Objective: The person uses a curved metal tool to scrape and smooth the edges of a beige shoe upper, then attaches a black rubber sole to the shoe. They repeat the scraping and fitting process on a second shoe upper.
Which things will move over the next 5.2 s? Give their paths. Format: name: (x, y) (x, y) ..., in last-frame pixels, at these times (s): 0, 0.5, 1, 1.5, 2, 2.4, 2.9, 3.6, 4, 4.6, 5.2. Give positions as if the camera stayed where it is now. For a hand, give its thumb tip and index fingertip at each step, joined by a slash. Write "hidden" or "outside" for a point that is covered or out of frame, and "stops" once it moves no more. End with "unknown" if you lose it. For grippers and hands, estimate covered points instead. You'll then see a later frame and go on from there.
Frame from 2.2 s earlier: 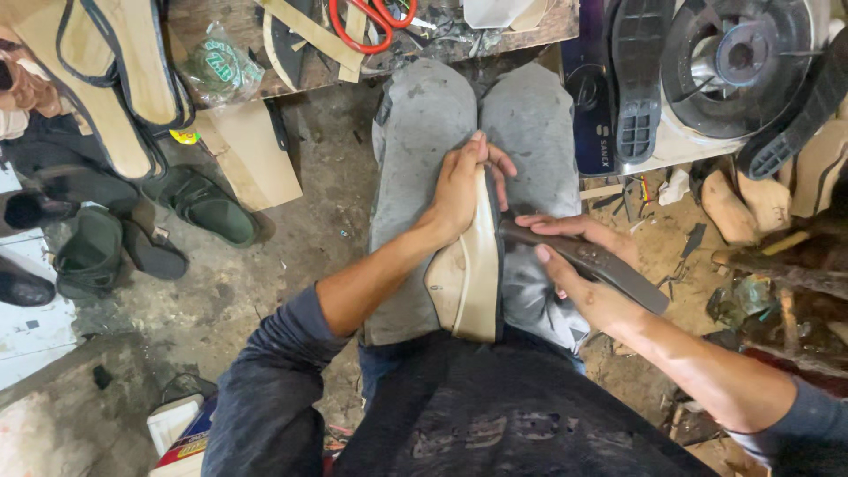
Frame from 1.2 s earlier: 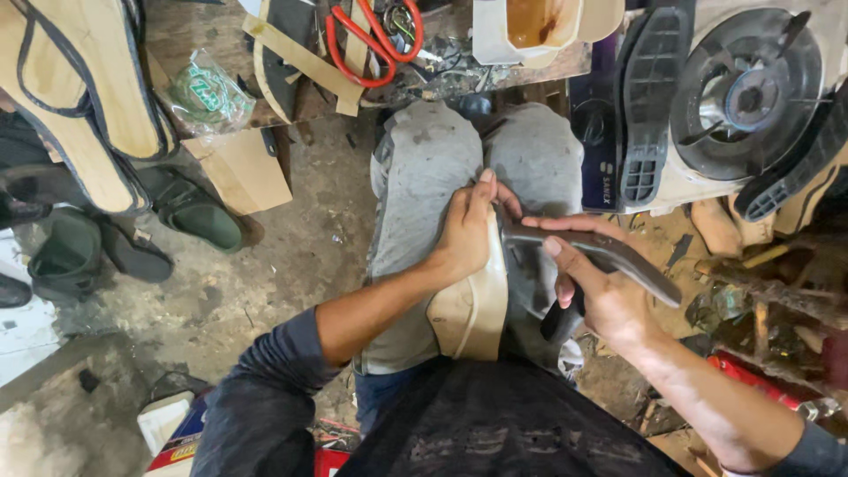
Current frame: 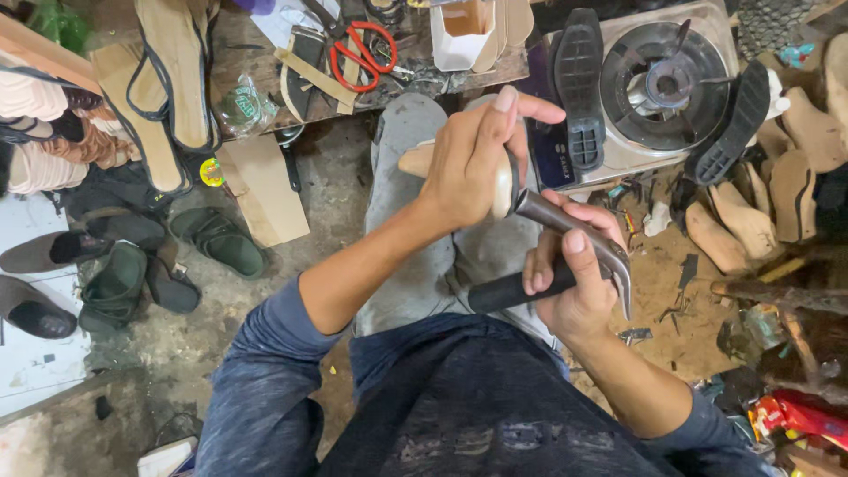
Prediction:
beige shoe with black sole on a last: (464, 172) (465, 178) (460, 185) (452, 211) (467, 207) (469, 203) stops
curved metal hammer with black handle: (576, 241) (590, 247) (638, 247) (558, 304) (596, 323) (583, 304) (576, 275) (566, 217) (554, 191) (566, 172) (555, 159)
left hand: (502, 96)/(553, 117) (516, 141)/(554, 169) (524, 169)/(557, 193) (458, 225)/(454, 203) (490, 234)/(475, 224) (489, 242)/(472, 224) (487, 243)/(474, 222) (488, 246)/(473, 226) (488, 241)/(477, 221) (485, 243)/(479, 222) (488, 235)/(481, 216)
right hand: (579, 243)/(577, 214) (575, 247)/(569, 224) (566, 251)/(559, 222) (547, 307)/(540, 282) (551, 319)/(549, 301) (554, 299)/(549, 290) (554, 267)/(549, 257) (530, 214)/(533, 211) (522, 189)/(525, 184) (548, 165)/(541, 160) (532, 154)/(532, 150)

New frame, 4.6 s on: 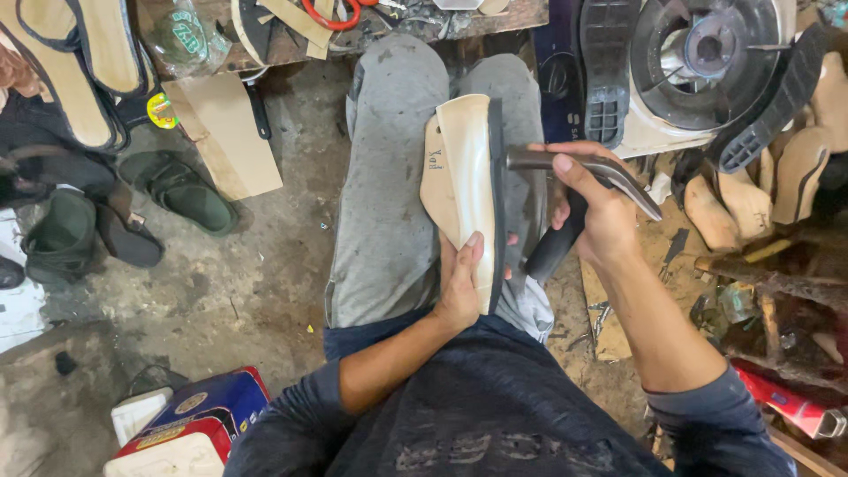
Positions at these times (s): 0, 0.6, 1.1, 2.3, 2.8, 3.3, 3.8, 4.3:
beige shoe with black sole on a last: (466, 192) (466, 186) (463, 187) (530, 12) (500, 44) (412, 163) (435, 229) (445, 226)
curved metal hammer with black handle: (580, 172) (570, 156) (585, 121) (509, 410) (509, 410) (502, 377) (574, 317) (557, 204)
left hand: (473, 236)/(469, 207) (479, 231)/(472, 201) (471, 227)/(468, 198) (462, 70)/outside (428, 94)/(454, 7) (388, 183)/(425, 148) (442, 162)/(456, 141) (452, 153)/(464, 148)
right hand: (559, 158)/(551, 148) (542, 144)/(542, 136) (542, 115)/(545, 110) outside outside (523, 372)/(493, 335) (526, 324)/(535, 301) (536, 194)/(522, 179)

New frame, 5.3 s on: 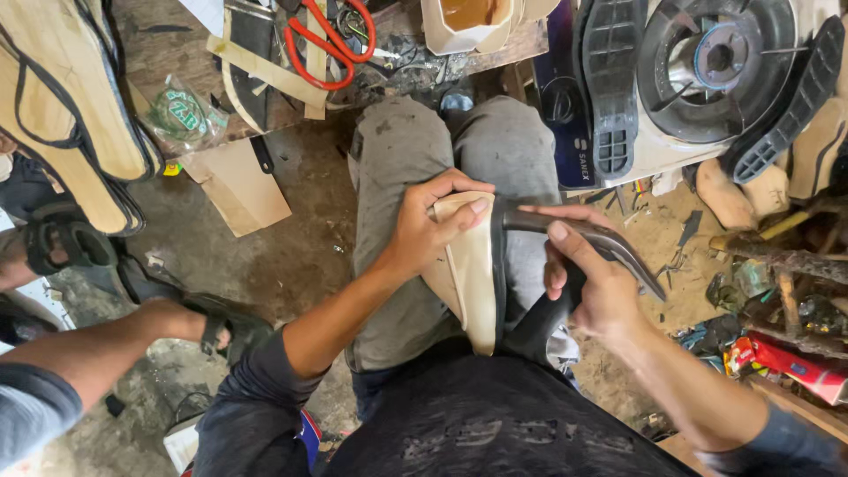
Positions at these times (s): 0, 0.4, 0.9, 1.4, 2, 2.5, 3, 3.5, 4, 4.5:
beige shoe with black sole on a last: (470, 268) (467, 257) (493, 282) (523, 301) (501, 304) (487, 301) (472, 321) (472, 250) (468, 230) (467, 234)
curved metal hammer with black handle: (580, 241) (600, 176) (641, 344) (649, 370) (642, 379) (616, 377) (600, 358) (594, 358) (583, 340) (581, 305)
left hand: (479, 207)/(489, 194) (475, 194)/(485, 183) (485, 270)/(497, 245) (524, 299)/(513, 304) (515, 336)/(510, 339) (507, 333)/(497, 337) (442, 325)/(429, 294) (466, 271)/(487, 251) (464, 262)/(467, 239) (468, 267)/(464, 244)
right hand: (556, 232)/(544, 214) (540, 198)/(525, 188) (615, 301)/(596, 264) (600, 340)/(594, 308) (599, 358)/(582, 324) (600, 343)/(570, 310) (583, 341)/(561, 315) (569, 328)/(550, 314) (551, 314)/(540, 301) (539, 291)/(533, 276)

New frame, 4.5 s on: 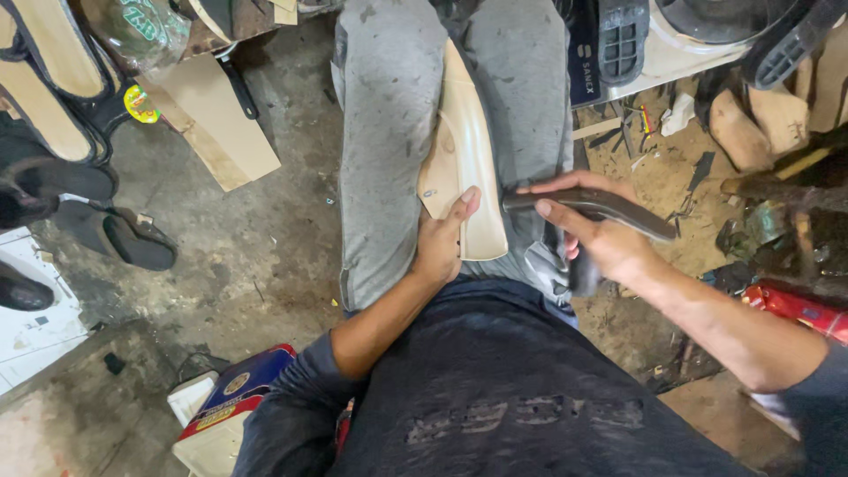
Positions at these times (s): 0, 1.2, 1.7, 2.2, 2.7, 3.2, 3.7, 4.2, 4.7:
beige shoe with black sole on a last: (464, 166) (472, 176) (464, 172) (466, 165) (460, 162) (416, 140) (535, 81) (529, 80) (573, 113)
curved metal hammer with black handle: (587, 208) (573, 61) (574, 112) (575, 44) outside (524, 302) (535, 298) stops
left hand: (466, 199)/(461, 178) (481, 207)/(470, 181) (474, 212)/(468, 184) (477, 210)/(477, 183) (467, 202)/(467, 174) (397, 187)/(398, 145) (457, 205)/(451, 24) (493, 185)/(474, 26) (584, 216)/(617, 106)
right hand: (541, 205)/(535, 193) (508, 81)/(506, 72) (538, 101)/(526, 91) (497, 73)/(493, 60) (487, 20)/(483, 11) (520, 276)/(486, 246) (559, 140)/(660, 11) (525, 137)/(613, 1) (565, 101)/(541, 29)

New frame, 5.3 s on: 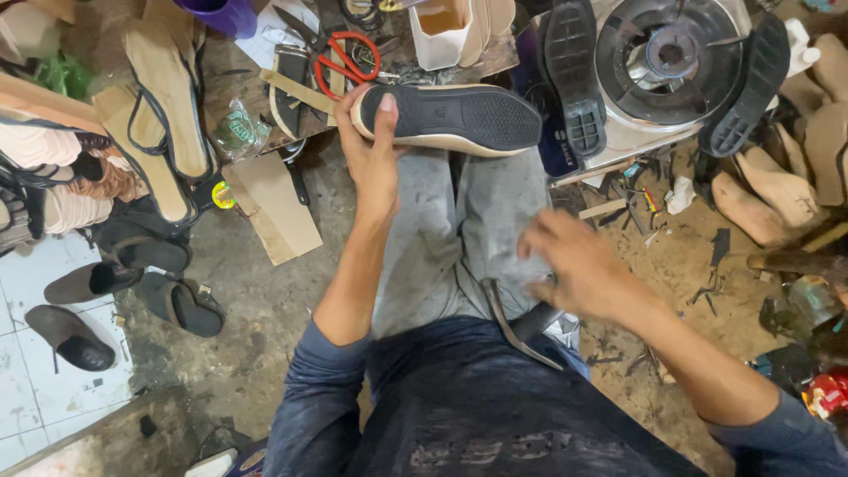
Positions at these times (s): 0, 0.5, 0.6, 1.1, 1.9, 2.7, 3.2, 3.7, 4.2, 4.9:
beige shoe with black sole on a last: (448, 119) (450, 129) (450, 131) (444, 127) (429, 126) (435, 128) (447, 127) (444, 132) (429, 130) (443, 132)
curved metal hammer with black handle: (523, 329) (587, 218) (606, 181) (582, 119) (479, 91) (506, 94) (595, 109) (545, 62) (455, 77) (590, 143)
left hand: (394, 101)/(369, 81) (387, 124)/(368, 101) (386, 124)/(368, 102) (384, 124)/(365, 106) (392, 125)/(367, 108) (380, 126)/(361, 109) (385, 126)/(365, 107) (392, 131)/(368, 110) (394, 128)/(372, 109) (379, 115)/(361, 98)
right hand: (534, 293)/(530, 252) (553, 250)/(558, 238) (564, 205)/(569, 194) (549, 139)/(547, 118) (475, 134)/(458, 102) (475, 131)/(463, 102) (559, 133)/(558, 108) (518, 119)/(504, 90) (456, 125)/(427, 93) (555, 172)/(545, 146)

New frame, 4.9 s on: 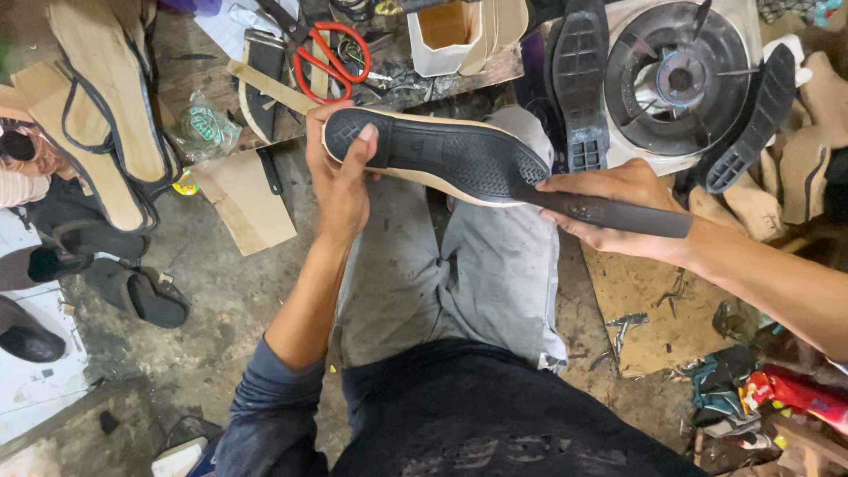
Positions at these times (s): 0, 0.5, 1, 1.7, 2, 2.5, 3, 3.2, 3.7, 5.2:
beige shoe with black sole on a last: (437, 155) (441, 148) (438, 146) (434, 142) (451, 144) (453, 149) (453, 154) (447, 154) (470, 155) (458, 166)
curved metal hammer with black handle: (603, 212) (577, 210) (525, 183) (449, 116) (755, 450) (550, 199) (648, 204) (599, 195) (780, 265) (513, 345)
left hand: (366, 134)/(346, 110) (380, 129)/(353, 107) (390, 133)/(361, 111) (382, 125)/(360, 109) (384, 141)/(360, 123) (385, 142)/(360, 119) (385, 150)/(358, 124) (385, 149)/(356, 121) (436, 185)/(383, 120) (415, 195)/(372, 143)
right hand: (555, 216)/(548, 188) (530, 210)/(523, 174) (475, 185)/(467, 151) (415, 155)/(420, 133) (642, 374)/(636, 305) (538, 230)/(552, 201) (609, 223)/(594, 230) (593, 223)/(581, 234) (754, 262)/(733, 229) (527, 329)/(535, 312)

